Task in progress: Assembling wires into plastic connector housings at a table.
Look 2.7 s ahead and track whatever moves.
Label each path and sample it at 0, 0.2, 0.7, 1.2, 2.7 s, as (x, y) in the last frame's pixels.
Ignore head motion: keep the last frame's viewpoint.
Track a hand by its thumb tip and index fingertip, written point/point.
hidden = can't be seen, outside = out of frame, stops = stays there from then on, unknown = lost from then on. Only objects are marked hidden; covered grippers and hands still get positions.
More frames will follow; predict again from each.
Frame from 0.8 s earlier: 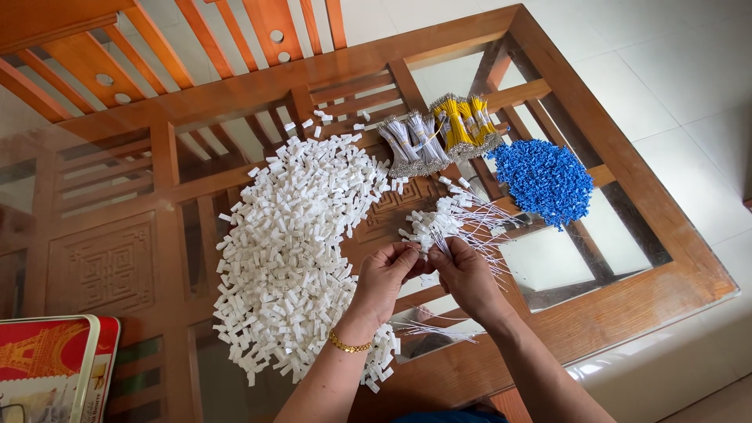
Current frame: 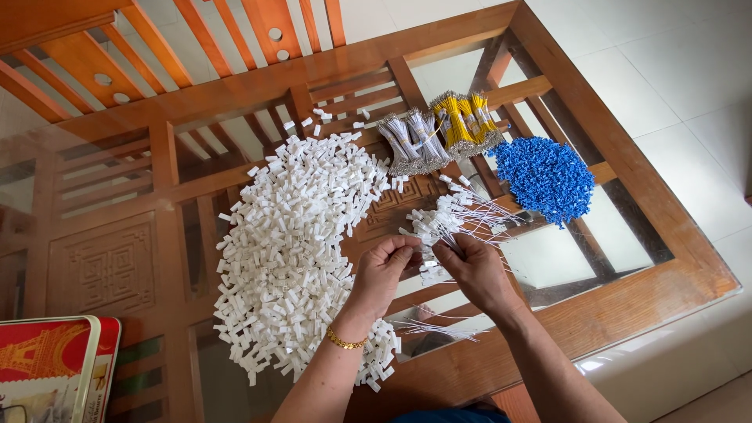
small bunch of white wires: (449, 241) (453, 241) (446, 244) (442, 247) (439, 263)
left hand: (412, 247)/(419, 241) (409, 244)/(414, 236) (408, 248)/(412, 239) (410, 252)/(414, 247) (397, 259)/(400, 256)
right hand: (438, 251)/(439, 258) (440, 255)/(441, 259) (433, 260)/(436, 258) (431, 260)/(440, 269) (427, 271)/(431, 278)

